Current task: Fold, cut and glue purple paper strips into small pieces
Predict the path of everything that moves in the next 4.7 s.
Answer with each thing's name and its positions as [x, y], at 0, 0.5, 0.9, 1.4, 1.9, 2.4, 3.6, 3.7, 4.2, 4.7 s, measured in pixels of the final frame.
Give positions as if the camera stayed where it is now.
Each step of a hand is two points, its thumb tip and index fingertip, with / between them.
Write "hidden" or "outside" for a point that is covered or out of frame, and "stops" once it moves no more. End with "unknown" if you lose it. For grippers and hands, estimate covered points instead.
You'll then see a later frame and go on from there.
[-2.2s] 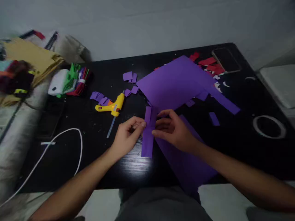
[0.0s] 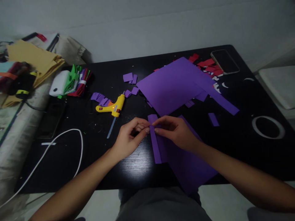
creased purple paper strip: [157, 139] [156, 138] [155, 138] [157, 138] [155, 138] [156, 138] [159, 144] [159, 144] [157, 141] [160, 144]
left hand: [150, 129]/[150, 126] [148, 138]/[158, 133] [148, 136]/[154, 133] [149, 136]/[153, 133] [149, 137]/[151, 133] [149, 137]/[152, 133] [151, 140]/[154, 137] stops
right hand: [153, 131]/[153, 126] [153, 129]/[153, 127] [153, 131]/[153, 128] [152, 133]/[154, 129] [152, 133]/[154, 128] [152, 132]/[155, 128] [152, 138]/[154, 126] [153, 137]/[155, 126] [152, 135]/[154, 127] [154, 139]/[155, 124]

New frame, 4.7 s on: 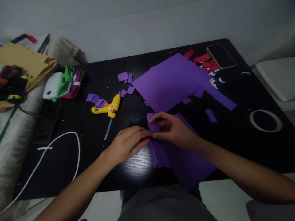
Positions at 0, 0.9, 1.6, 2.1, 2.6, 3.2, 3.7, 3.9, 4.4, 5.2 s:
creased purple paper strip: [158, 143] [156, 142] [148, 136] [150, 137] [151, 134] [149, 138] [149, 140] [150, 140] [150, 141] [150, 143]
left hand: [149, 140]/[152, 135] [148, 140]/[150, 135] [143, 134]/[145, 131] [145, 136]/[145, 133] [143, 134]/[144, 131] [146, 130]/[142, 130] [143, 133]/[147, 134] [146, 135]/[146, 134] [144, 137]/[146, 135] [147, 134]/[146, 133]
right hand: [152, 138]/[152, 123] [152, 136]/[150, 125] [160, 142]/[148, 138] [156, 142]/[157, 143] [159, 134]/[156, 135] [158, 139]/[155, 143] [159, 139]/[153, 142] [158, 140]/[153, 142] [157, 143]/[149, 141] [158, 142]/[150, 141]

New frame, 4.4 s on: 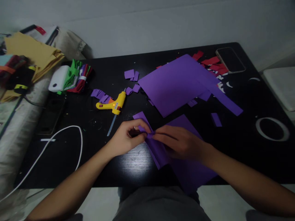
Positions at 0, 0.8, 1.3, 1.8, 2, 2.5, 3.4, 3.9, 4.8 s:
creased purple paper strip: [153, 141] [153, 142] [153, 144] [152, 144] [152, 145] [151, 147] [152, 148] [152, 141] [149, 139]
right hand: [160, 143]/[152, 141] [162, 142]/[153, 140] [162, 142]/[152, 141] [161, 142]/[152, 142] [162, 142]/[152, 142] [161, 143]/[152, 145] [154, 138]/[157, 134] [153, 134]/[158, 129] [151, 135]/[153, 134]

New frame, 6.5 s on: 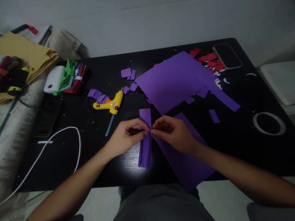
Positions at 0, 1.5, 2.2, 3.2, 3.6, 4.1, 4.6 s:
creased purple paper strip: [146, 139] [144, 143] [151, 138] [153, 145] [154, 138] [152, 136] [155, 141]
left hand: [148, 133]/[149, 132] [149, 135]/[147, 132] [141, 134]/[148, 135] [147, 139]/[146, 141] [147, 140]/[149, 139] [148, 143]/[149, 138] [144, 141]/[149, 139]
right hand: [150, 133]/[153, 129] [153, 145]/[146, 142] [158, 142]/[152, 137] [157, 143]/[152, 142] [160, 145]/[154, 141] [157, 145]/[152, 138] [160, 138]/[153, 140]

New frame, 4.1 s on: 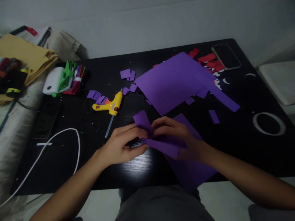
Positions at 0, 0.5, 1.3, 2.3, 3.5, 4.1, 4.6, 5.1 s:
creased purple paper strip: [152, 137] [155, 142] [154, 142] [155, 144] [153, 136] [157, 143] [158, 141] [150, 140]
left hand: [148, 144]/[149, 140] [144, 142]/[149, 141] [145, 140]/[152, 140] [143, 142]/[149, 142] [144, 140]/[149, 137] stops
right hand: [157, 147]/[152, 140] [160, 139]/[153, 142] [161, 141]/[154, 142] [161, 141]/[154, 143] [158, 137]/[155, 140] [154, 139]/[153, 127] [155, 137]/[153, 130] [155, 134]/[156, 127]

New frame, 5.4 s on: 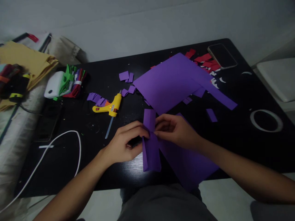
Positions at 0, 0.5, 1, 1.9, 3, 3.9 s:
left hand: [146, 141]/[150, 139] [148, 140]/[154, 138] [149, 141]/[152, 138] [145, 140]/[147, 134] [148, 142]/[152, 138] [145, 142]/[147, 143]
right hand: [152, 138]/[153, 126] [153, 138]/[153, 127] [152, 136]/[155, 126] [157, 136]/[152, 135] [157, 140]/[155, 138] [157, 142]/[158, 143]

